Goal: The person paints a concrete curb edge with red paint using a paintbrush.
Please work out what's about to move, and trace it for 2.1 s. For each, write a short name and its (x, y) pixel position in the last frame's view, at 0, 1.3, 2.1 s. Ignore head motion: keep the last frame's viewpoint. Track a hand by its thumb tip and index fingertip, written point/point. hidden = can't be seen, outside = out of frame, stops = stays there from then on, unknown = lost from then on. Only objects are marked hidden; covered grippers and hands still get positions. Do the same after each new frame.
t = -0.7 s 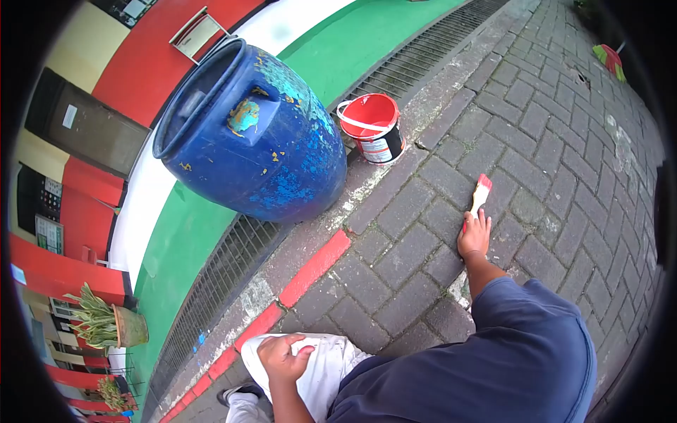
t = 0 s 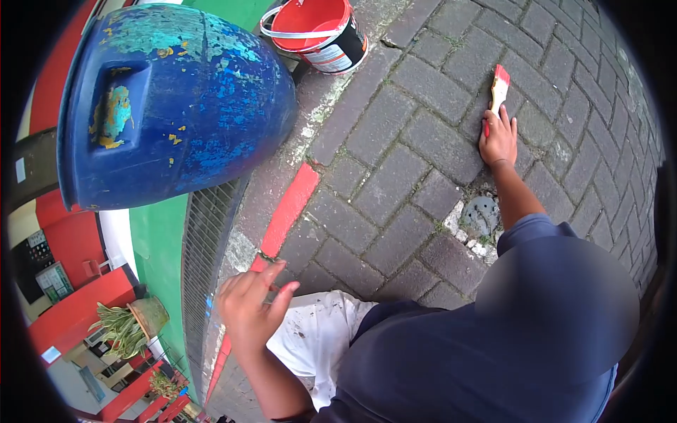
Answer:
left hand: (291, 284)/(278, 268) (400, 338)/(368, 324) (322, 34)/(300, 71)

